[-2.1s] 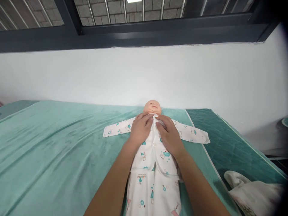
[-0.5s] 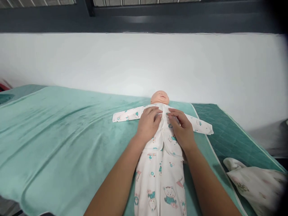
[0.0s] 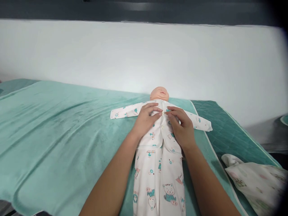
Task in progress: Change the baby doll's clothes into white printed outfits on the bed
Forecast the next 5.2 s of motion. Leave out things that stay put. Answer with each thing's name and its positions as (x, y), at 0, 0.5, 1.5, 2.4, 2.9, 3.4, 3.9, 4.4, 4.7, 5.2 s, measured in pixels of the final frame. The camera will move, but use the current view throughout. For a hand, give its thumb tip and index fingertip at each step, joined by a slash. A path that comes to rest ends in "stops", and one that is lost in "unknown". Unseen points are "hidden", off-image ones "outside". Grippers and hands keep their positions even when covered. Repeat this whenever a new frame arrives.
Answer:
left hand: (161, 114)/(164, 112) (161, 113)/(164, 112) (160, 113)/(165, 111) (162, 113)/(165, 111) (163, 114)/(165, 111) (161, 115)/(165, 112) (160, 112)/(162, 111) (163, 125)/(163, 127) stops
right hand: (170, 115)/(165, 114) (171, 115)/(166, 114) (171, 116)/(165, 115) (169, 117)/(168, 109) (168, 117)/(164, 111) (167, 118)/(166, 113) (169, 117)/(169, 113) (167, 125)/(167, 126) stops

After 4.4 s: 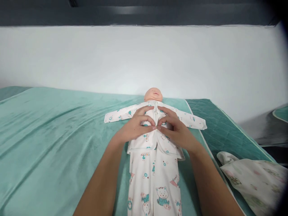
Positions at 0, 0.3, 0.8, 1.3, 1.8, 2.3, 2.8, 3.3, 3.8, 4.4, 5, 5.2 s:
baby doll: (154, 119) (154, 119) (154, 119) (154, 119) (154, 119) (154, 119) (154, 119) (154, 119) (152, 120) (153, 121) (159, 121) (164, 121)
white printed baby shirt: (156, 128) (156, 128) (156, 128) (156, 128) (154, 122) (154, 124) (154, 126) (154, 126) (150, 126) (151, 127) (137, 129) (138, 131)
left hand: (156, 127)/(156, 129) (156, 127)/(156, 130) (155, 126)/(156, 129) (158, 129)/(157, 127) (124, 102)/(125, 107) (126, 108)/(127, 112) (132, 110)/(139, 105) (124, 109)/(128, 106) (127, 108)/(127, 106) (121, 110)/(124, 110) (118, 111)/(121, 108) (116, 113)/(121, 109)
right hand: (160, 127)/(160, 127) (159, 128)/(159, 129) (158, 128)/(158, 128) (156, 132)/(157, 131) (186, 112)/(187, 113) (172, 112)/(171, 112) (170, 110)/(165, 105) (166, 103)/(161, 101) (132, 107)/(131, 106) (132, 112)/(134, 109) (137, 110)/(135, 107) (143, 107)/(139, 105)

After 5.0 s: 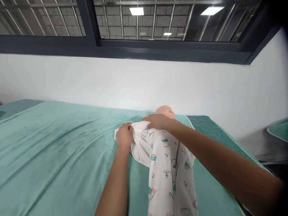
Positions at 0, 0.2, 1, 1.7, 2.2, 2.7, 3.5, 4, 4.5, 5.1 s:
baby doll: (167, 137) (172, 137) (168, 138) (161, 136) (159, 135) (157, 136) (151, 134) (153, 137) (158, 134) (158, 134)
white printed baby shirt: (146, 145) (147, 147) (146, 148) (162, 142) (180, 145) (182, 147) (182, 146) (166, 142) stops
white printed baby pants: (172, 174) (172, 174) (172, 174) (172, 174) (172, 174) (172, 174) (172, 174) (172, 174) (172, 174) (164, 171)
left hand: (129, 127)/(132, 124) (127, 129)/(131, 125) (137, 130)/(138, 120) (137, 129)/(139, 120) (182, 131)/(182, 132) (182, 129)/(183, 128) (169, 122)/(175, 122) (180, 129)/(180, 126) (152, 123)/(152, 120) (157, 127)/(156, 128)
right hand: (148, 127)/(145, 124) (153, 124)/(149, 122) (146, 128)/(142, 125) (181, 130)/(179, 126) (187, 129)/(186, 129) (191, 128)/(188, 129) (196, 128)/(193, 128) (206, 129)/(202, 122) (176, 131)/(173, 124) (168, 138)/(168, 127)

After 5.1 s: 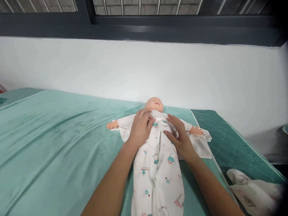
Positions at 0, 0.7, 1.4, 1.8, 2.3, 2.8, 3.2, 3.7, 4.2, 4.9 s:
white printed baby pants: (158, 167) (159, 178) (160, 196) (159, 196) (160, 198) (162, 203) (162, 205) stops
left hand: (154, 119)/(153, 120) (160, 126)/(159, 127) (150, 135)/(149, 138) (146, 145)/(145, 132) (146, 142)/(145, 141) (147, 145)/(145, 148) (149, 145)/(147, 148) (148, 144)/(147, 148) (147, 147)/(142, 160) (146, 149)/(142, 157)
right hand: (166, 132)/(167, 119) (168, 133)/(167, 132) (169, 139)/(168, 138) (163, 143)/(166, 135) (162, 143)/(164, 137) (162, 144)/(161, 138) (164, 146)/(167, 143) (168, 148)/(173, 153) (163, 146)/(170, 152) (170, 153)/(177, 160)

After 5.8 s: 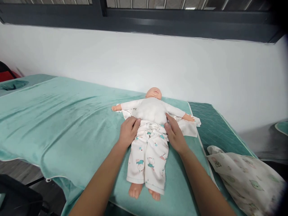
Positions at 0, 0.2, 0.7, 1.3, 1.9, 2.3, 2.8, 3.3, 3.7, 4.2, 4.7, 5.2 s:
left hand: (139, 120)/(136, 127) (140, 119)/(137, 127) (140, 119)/(136, 127) (139, 119)/(136, 127) (139, 119)/(136, 126) (139, 119)/(135, 127) (139, 119)/(135, 127) (139, 119)/(135, 127) (140, 121)/(138, 126) (141, 133)/(140, 136) (138, 132)/(139, 135) (139, 130)/(135, 138)
right hand: (166, 124)/(165, 114) (163, 120)/(160, 114) (168, 116)/(167, 112) (165, 116)/(163, 112) (167, 115)/(164, 110) (171, 121)/(168, 113) (167, 120)/(167, 118) (168, 120)/(166, 122) (173, 127)/(168, 124) (148, 137)/(154, 129) (150, 142)/(160, 142) (160, 147)/(164, 145)

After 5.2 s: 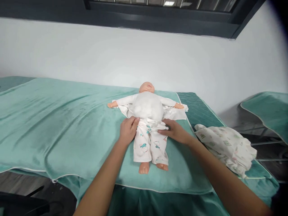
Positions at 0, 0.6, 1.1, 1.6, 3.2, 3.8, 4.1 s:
baby doll: (147, 107) (146, 99) (146, 100) (146, 100) (146, 100) (146, 100) hidden
white printed baby pants: (150, 142) (147, 124) (149, 131) (147, 132) outside hidden hidden
left hand: (139, 119)/(136, 126) (141, 107)/(140, 109) (142, 127)/(140, 126) (137, 125)/(137, 124) outside/(132, 163) unknown
right hand: (158, 131)/(161, 129) (154, 114)/(159, 115) (158, 123)/(158, 122) (149, 147)/(153, 131) (183, 168)/(178, 171) unknown

